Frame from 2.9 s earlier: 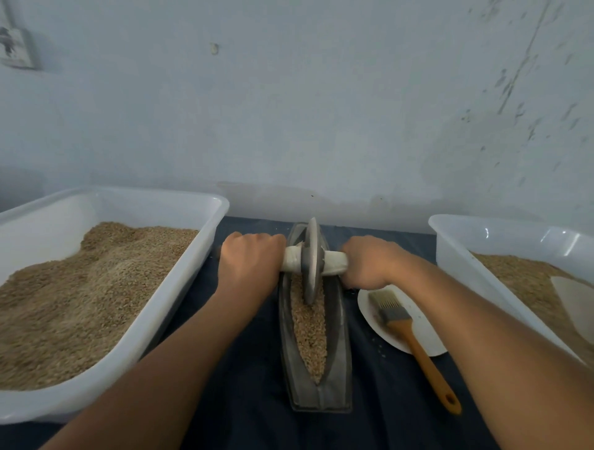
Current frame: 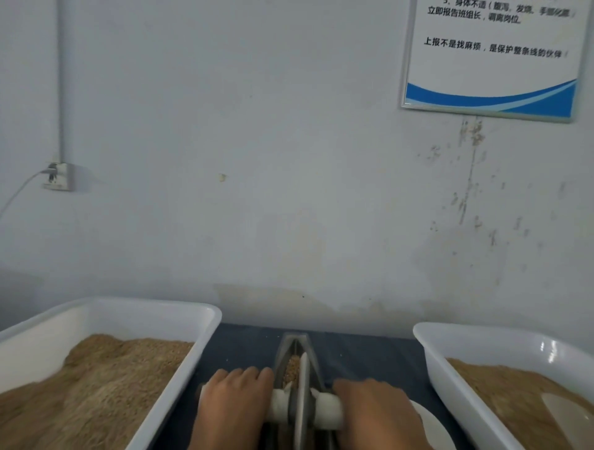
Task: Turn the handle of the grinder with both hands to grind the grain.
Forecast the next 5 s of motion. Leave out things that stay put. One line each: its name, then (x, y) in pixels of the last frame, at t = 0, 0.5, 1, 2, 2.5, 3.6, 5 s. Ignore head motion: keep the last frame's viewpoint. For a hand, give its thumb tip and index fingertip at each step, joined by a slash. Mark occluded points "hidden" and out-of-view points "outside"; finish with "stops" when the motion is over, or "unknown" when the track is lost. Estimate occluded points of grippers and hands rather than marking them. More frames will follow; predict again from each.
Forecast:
metal grinding wheel with white handles: (303, 407) (299, 376) (299, 407) (301, 376) (301, 392) (301, 373) (304, 397)
left hand: (245, 446)/(255, 413) (260, 368)/(264, 362) (256, 416)/(262, 397) (256, 374)/(261, 368) (248, 398)/(260, 381) (253, 366)/(263, 357) (251, 413)/(261, 390)
right hand: (348, 402)/(337, 402) (334, 401)/(336, 393) (344, 413)/(345, 404) (338, 406)/(338, 400) (335, 406)/(338, 396) (337, 401)/(337, 395) (338, 409)/(337, 398)

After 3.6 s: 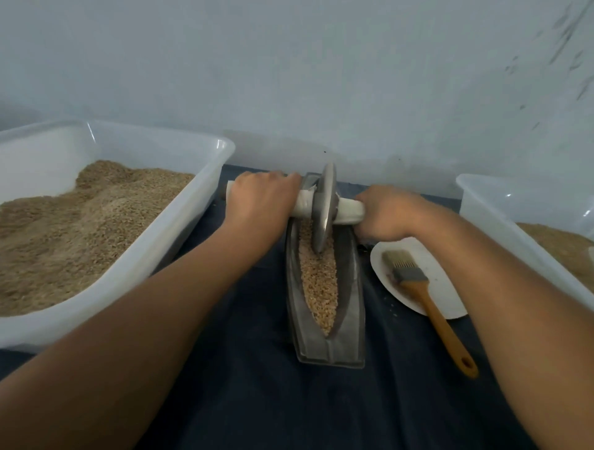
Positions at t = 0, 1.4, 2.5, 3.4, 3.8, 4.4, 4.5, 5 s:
metal grinding wheel with white handles: (325, 207) (328, 226) (332, 238) (327, 205) (323, 211) (330, 244) (330, 246) (330, 235)
left hand: (273, 197)/(284, 188) (271, 235)/(283, 212) (268, 255)/(284, 228) (273, 204)/(284, 180) (271, 215)/(282, 194) (269, 243)/(277, 229) (271, 245)/(279, 230) (277, 235)/(277, 222)
right hand: (360, 235)/(361, 230) (361, 241)/(361, 231) (374, 246)/(379, 242) (362, 234)/(359, 226) (361, 229)/(360, 223) (384, 262)/(391, 249) (383, 261)/(393, 249) (362, 247)/(372, 238)

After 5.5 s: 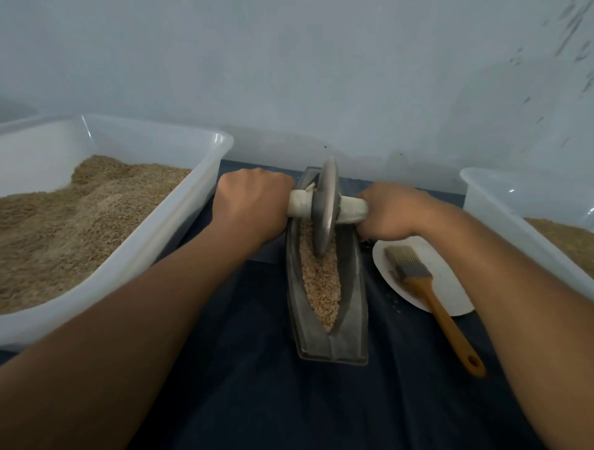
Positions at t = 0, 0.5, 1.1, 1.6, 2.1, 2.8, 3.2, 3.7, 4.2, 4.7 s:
metal grinding wheel with white handles: (326, 207) (328, 211) (333, 235) (329, 235) (327, 210) (325, 205) (328, 226) (332, 238) (328, 206) (324, 203)
left hand: (279, 203)/(281, 195) (279, 206)/(281, 197) (265, 219)/(271, 220) (259, 227)/(266, 226) (265, 203)/(274, 205) (274, 200)/(279, 197) (263, 218)/(273, 213) (265, 232)/(272, 225) (276, 197)/(282, 192) (275, 198)/(280, 193)
right hand: (360, 235)/(360, 228) (360, 230)/(362, 225) (368, 251)/(380, 239) (371, 244)/(378, 234) (361, 238)/(362, 231) (362, 232)/(360, 223) (367, 242)/(365, 231) (363, 255)/(372, 238) (362, 240)/(343, 182) (357, 226)/(337, 181)

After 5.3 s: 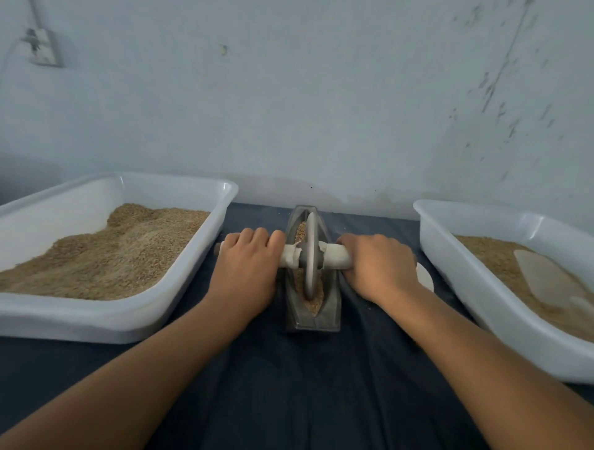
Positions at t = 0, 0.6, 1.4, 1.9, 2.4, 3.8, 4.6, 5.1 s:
metal grinding wheel with white handles: (311, 255) (312, 246) (312, 233) (315, 254) (308, 246) (316, 257) (310, 236) (307, 230)
left hand: (272, 265)/(276, 249) (271, 251)/(277, 237) (278, 233)/(283, 217) (270, 261)/(281, 244) (271, 252)/(275, 241) (280, 263)/(291, 239) (271, 236)/(281, 208) (276, 236)/(283, 206)
right hand: (344, 261)/(342, 250) (341, 260)/(333, 238) (336, 248)/(321, 212) (343, 274)/(335, 241) (335, 257)/(326, 223) (341, 274)/(330, 243) (335, 249)/(320, 215) (330, 240)/(312, 205)

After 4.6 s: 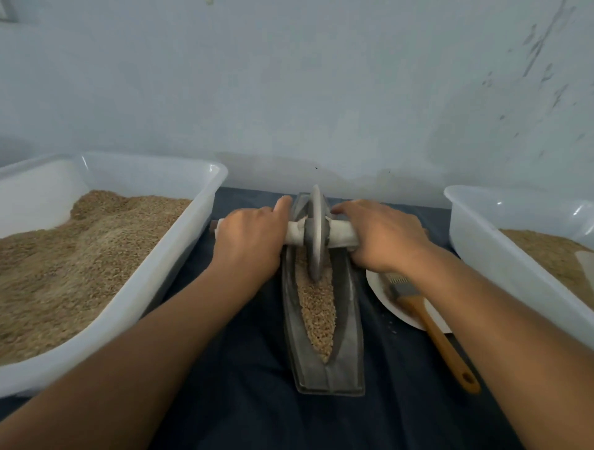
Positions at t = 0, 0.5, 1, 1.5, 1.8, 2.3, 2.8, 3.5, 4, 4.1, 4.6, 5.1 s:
metal grinding wheel with white handles: (317, 233) (314, 224) (318, 257) (327, 270) (320, 249) (322, 221) (321, 236) (328, 266) (323, 267) (329, 265) (330, 260) (320, 251)
left hand: (268, 232)/(281, 198) (275, 231)/(283, 194) (278, 269)/(282, 239) (273, 278)/(283, 253) (271, 259)/(275, 236) (276, 225)/(289, 190) (271, 246)/(285, 207) (276, 269)/(298, 229) (267, 267)/(288, 243) (270, 265)/(292, 240) (273, 267)/(294, 240) (277, 263)/(285, 231)
right hand: (348, 249)/(329, 205) (342, 237)/(320, 193) (355, 270)/(345, 242) (366, 284)/(355, 254) (347, 264)/(335, 229) (345, 247)/(325, 203) (346, 249)/(328, 218) (365, 279)/(345, 243) (373, 275)/(351, 244) (377, 274)/(354, 241) (385, 267)/(360, 235) (355, 259)/(349, 238)

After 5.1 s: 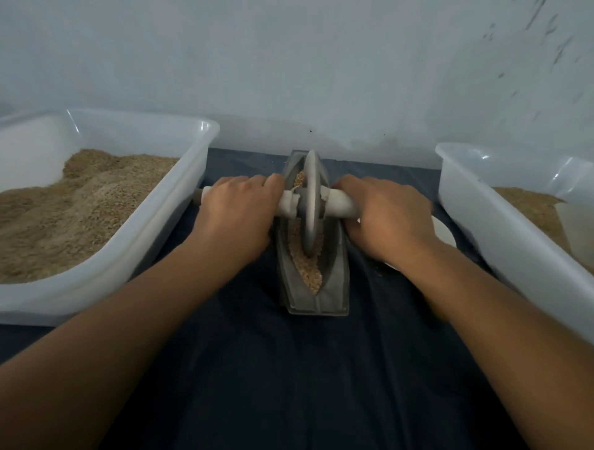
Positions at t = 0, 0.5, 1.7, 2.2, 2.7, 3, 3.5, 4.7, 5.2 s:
metal grinding wheel with white handles: (312, 203) (308, 179) (311, 213) (311, 188) (306, 185) (314, 205) (316, 217) (314, 196) (315, 212)
left hand: (270, 215)/(278, 184) (269, 186)/(276, 145) (260, 230)/(274, 194) (261, 193)/(275, 153) (262, 198)/(272, 160) (269, 216)/(275, 187) (269, 228)/(282, 180) (263, 196)/(273, 172) (264, 224)/(277, 179)
right hand: (345, 211)/(340, 191) (333, 193)/(313, 162) (353, 221)/(339, 188) (337, 197)/(323, 150) (335, 193)/(319, 158) (343, 214)/(332, 172) (354, 233)/(350, 188) (342, 205)/(324, 169) (348, 227)/(328, 183)

